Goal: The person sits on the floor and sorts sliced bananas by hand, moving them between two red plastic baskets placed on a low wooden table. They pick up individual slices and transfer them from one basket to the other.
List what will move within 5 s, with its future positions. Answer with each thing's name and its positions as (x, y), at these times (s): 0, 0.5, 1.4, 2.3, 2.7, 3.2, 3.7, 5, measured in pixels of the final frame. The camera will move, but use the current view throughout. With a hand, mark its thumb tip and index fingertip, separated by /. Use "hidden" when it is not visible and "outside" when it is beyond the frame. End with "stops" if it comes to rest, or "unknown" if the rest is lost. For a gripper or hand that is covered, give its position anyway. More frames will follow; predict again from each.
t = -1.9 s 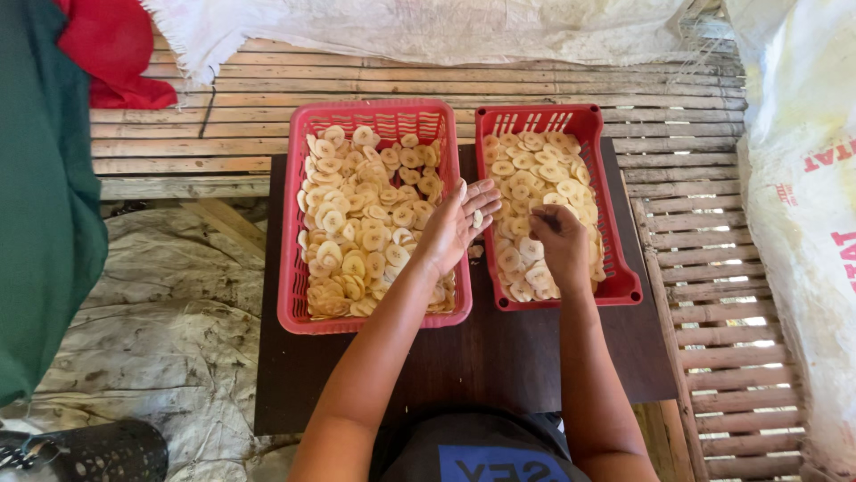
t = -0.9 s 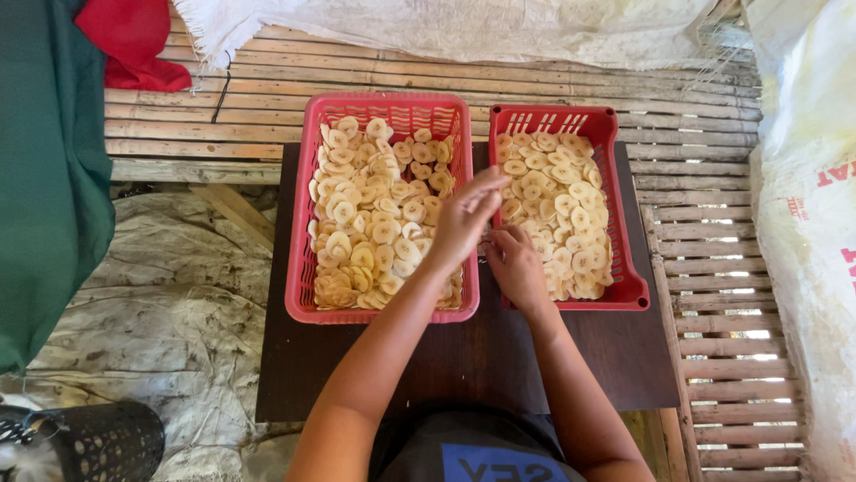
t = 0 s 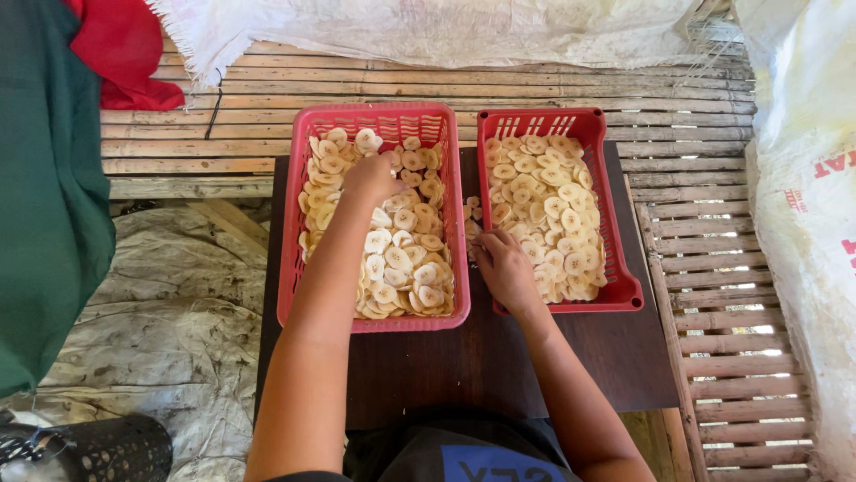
clump of banana slices: hidden (386, 173) (378, 177) (391, 175) (441, 202) (511, 216) stops
left hand: (405, 189)/(392, 163) (390, 196)/(380, 172) (371, 150)/(372, 155) (383, 164)/(382, 155) (435, 180)/(440, 182) (514, 219)/(519, 200) (497, 199)/(509, 197) (508, 213)/(510, 207)
right hand: (476, 249)/(477, 240) (477, 250)/(479, 241) (476, 251)/(479, 242) (478, 249)/(480, 240) (489, 237)/(490, 225) (523, 220)/(525, 216) (518, 214)/(522, 211) (523, 220)/(527, 218)

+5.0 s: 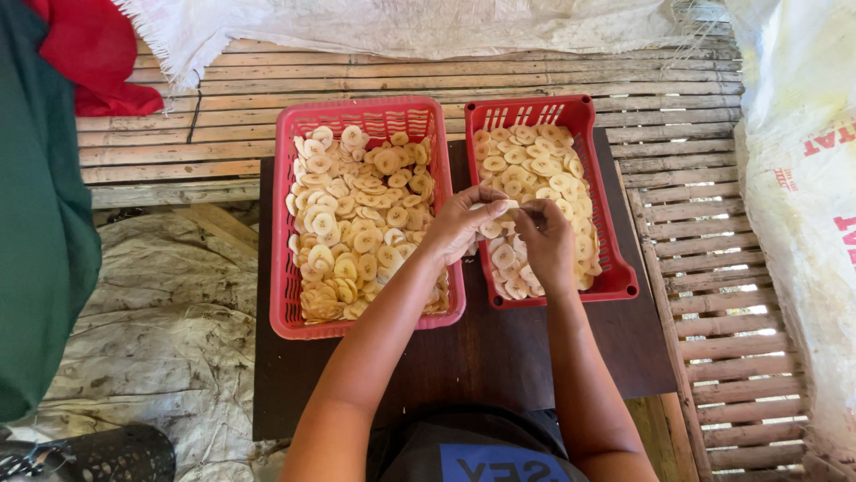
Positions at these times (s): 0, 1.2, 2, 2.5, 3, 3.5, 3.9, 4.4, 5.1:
clump of banana slices: (503, 209) (498, 217) (492, 224) (492, 223) (488, 229) (491, 223) (491, 214) (508, 208) (513, 205)
left hand: (501, 205)/(503, 199) (500, 211)/(505, 194) (508, 220)/(510, 198) (511, 224)/(508, 199) (492, 196)/(502, 190) (489, 212)/(498, 184) (486, 222)/(502, 186) (504, 213)/(511, 189) (501, 204)/(504, 201)
right hand: (516, 212)/(520, 210) (550, 208)/(556, 198) (526, 222)/(526, 215) (530, 223)/(531, 217) (576, 262)/(577, 264) (501, 239)/(498, 219) (559, 255)/(560, 250) (527, 211)/(518, 215) (582, 233)/(587, 225)

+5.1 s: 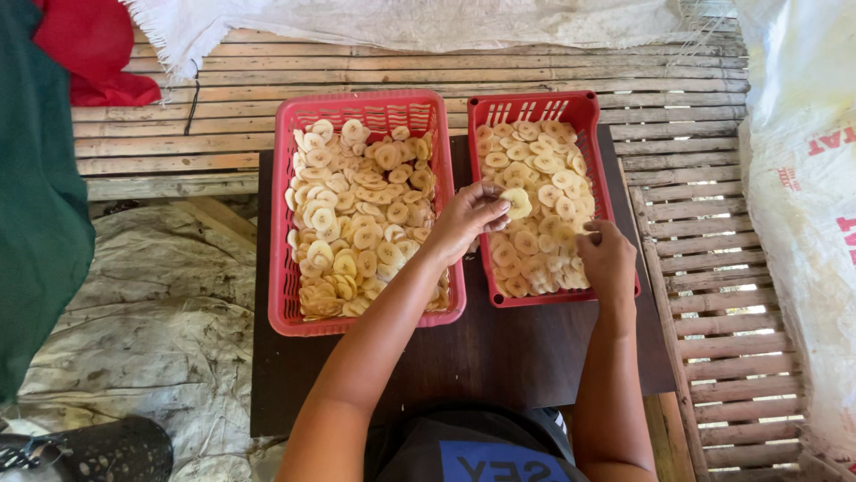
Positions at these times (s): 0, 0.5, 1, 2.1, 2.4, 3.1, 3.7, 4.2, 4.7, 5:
small stack of banana slices: hidden hidden hidden hidden hidden hidden (382, 162) (496, 215) (504, 223) (505, 219)
left hand: (503, 203)/(506, 199) (511, 216)/(516, 207) (507, 210)/(513, 203) (505, 210)/(508, 197) (502, 210)/(506, 199) (419, 164)/(423, 154) (377, 165)/(379, 158) (497, 220)/(505, 214) (495, 213)/(511, 213) (503, 220)/(514, 219)
right hand: (584, 233)/(589, 224) (537, 220)/(529, 219) (539, 218)/(528, 218) (560, 216)/(547, 221) (574, 224)/(579, 224) (537, 227)/(539, 215) (516, 232)/(516, 225) (511, 222)/(514, 209) (520, 221)/(528, 214) (520, 221)/(524, 202)

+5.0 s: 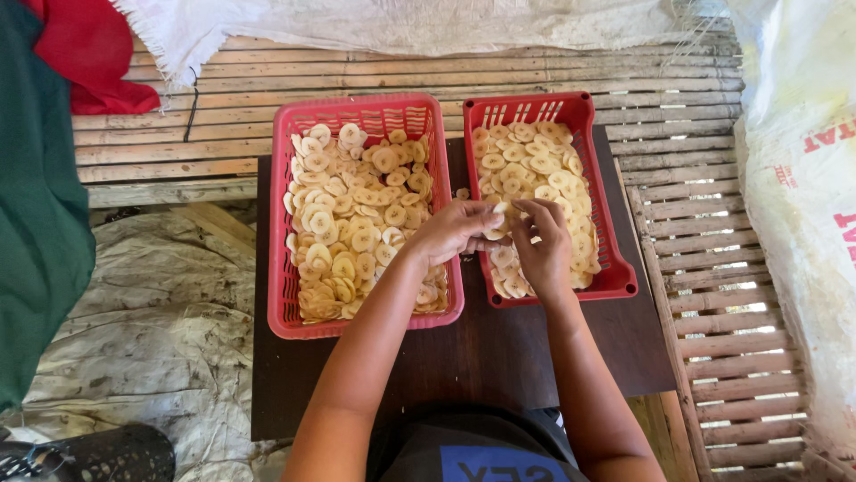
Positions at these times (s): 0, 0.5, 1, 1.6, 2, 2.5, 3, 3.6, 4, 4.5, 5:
small stack of banana slices: (500, 218) (501, 215) (500, 210) (495, 211) (471, 185) (471, 203) (479, 207) (486, 201) hidden hidden hidden
left hand: (498, 219)/(510, 218) (494, 213)/(510, 210) (491, 210)/(501, 207) (498, 217)/(508, 209) (470, 191)/(474, 178) (474, 201)/(476, 181) (478, 208)/(474, 176) (481, 198)/(481, 174) (461, 184)/(460, 172) (370, 151)/(367, 141) (376, 165)/(376, 153)
right hand: (515, 220)/(519, 201) (502, 227)/(512, 199) (588, 208)/(596, 197) (523, 198)/(524, 192) (500, 164)/(510, 148) (506, 177)/(504, 176) (482, 207)/(485, 190) (494, 203)/(496, 198) (548, 168)/(553, 153) (489, 219)/(491, 207) (530, 207)/(535, 183)

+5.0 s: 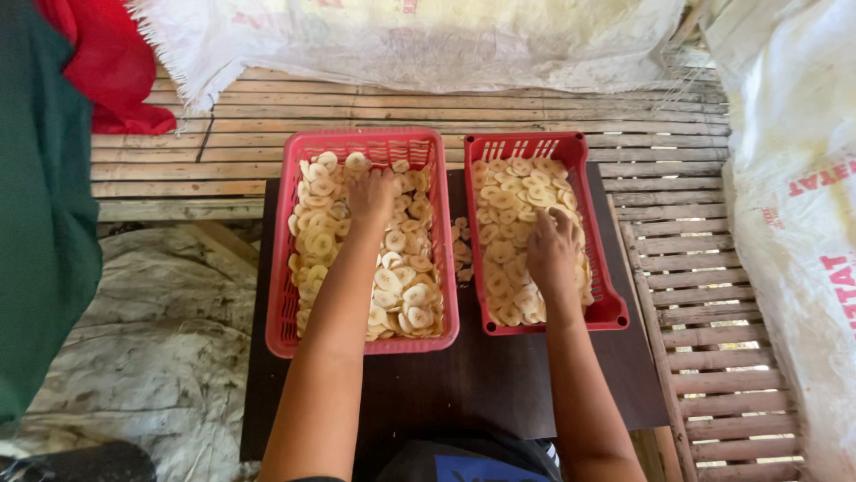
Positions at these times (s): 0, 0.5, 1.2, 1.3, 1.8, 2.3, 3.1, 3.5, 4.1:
stack of banana slices: hidden (412, 176) (486, 222) (487, 218) (489, 222) (485, 228) (488, 235) (486, 243) (467, 224)
left hand: (388, 186)/(388, 176) (414, 188)/(417, 176) (475, 223)/(484, 194) (472, 224)/(482, 193) (486, 234)/(492, 208) (486, 227)/(491, 214) (486, 229)/(493, 219) (493, 232)/(497, 227) (460, 204)/(471, 206)
right hand: (534, 232)/(539, 209) (536, 220)/(538, 205) (502, 228)/(501, 217) (502, 230)/(503, 213) (493, 234)/(501, 215) (494, 234)/(501, 217) (543, 237)/(549, 226) (506, 236)/(506, 235) (566, 187)/(574, 189)

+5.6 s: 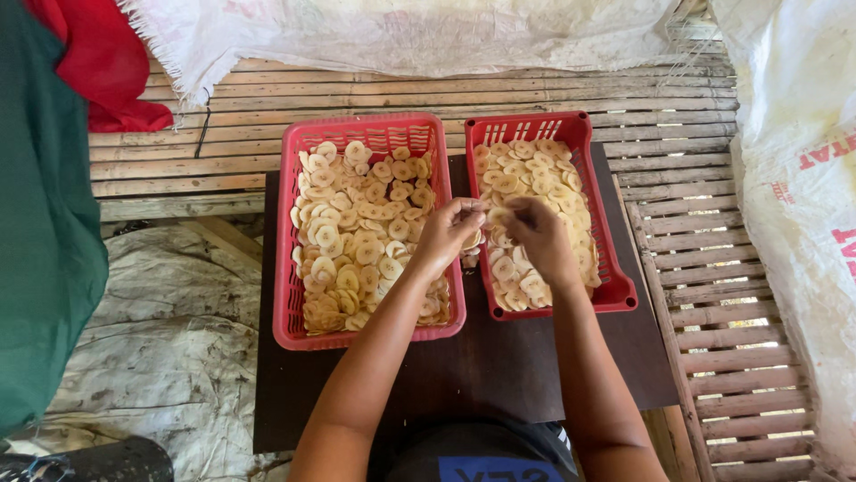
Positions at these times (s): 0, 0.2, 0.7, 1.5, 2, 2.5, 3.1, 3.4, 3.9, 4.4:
stack of banana slices: (471, 233) (472, 227) (469, 225) (466, 216) (470, 214) (472, 214) (463, 208) (463, 207) (465, 207) (482, 206)
left hand: (482, 216)/(486, 207) (473, 219)/(477, 199) (468, 208)/(468, 194) (461, 204)/(458, 184) (465, 209)/(463, 186) (461, 205)/(464, 190) (451, 196)/(471, 194) (453, 196)/(472, 194) (464, 208)/(470, 201) (477, 212)/(477, 209)
right hand: (504, 218)/(507, 207) (549, 184)/(553, 172) (477, 216)/(477, 198) (466, 213)/(471, 199) (474, 213)/(478, 189) (515, 143)/(516, 140) (469, 209)/(476, 196) (487, 198)/(490, 191) (536, 174)/(558, 150) (486, 209)/(486, 207)

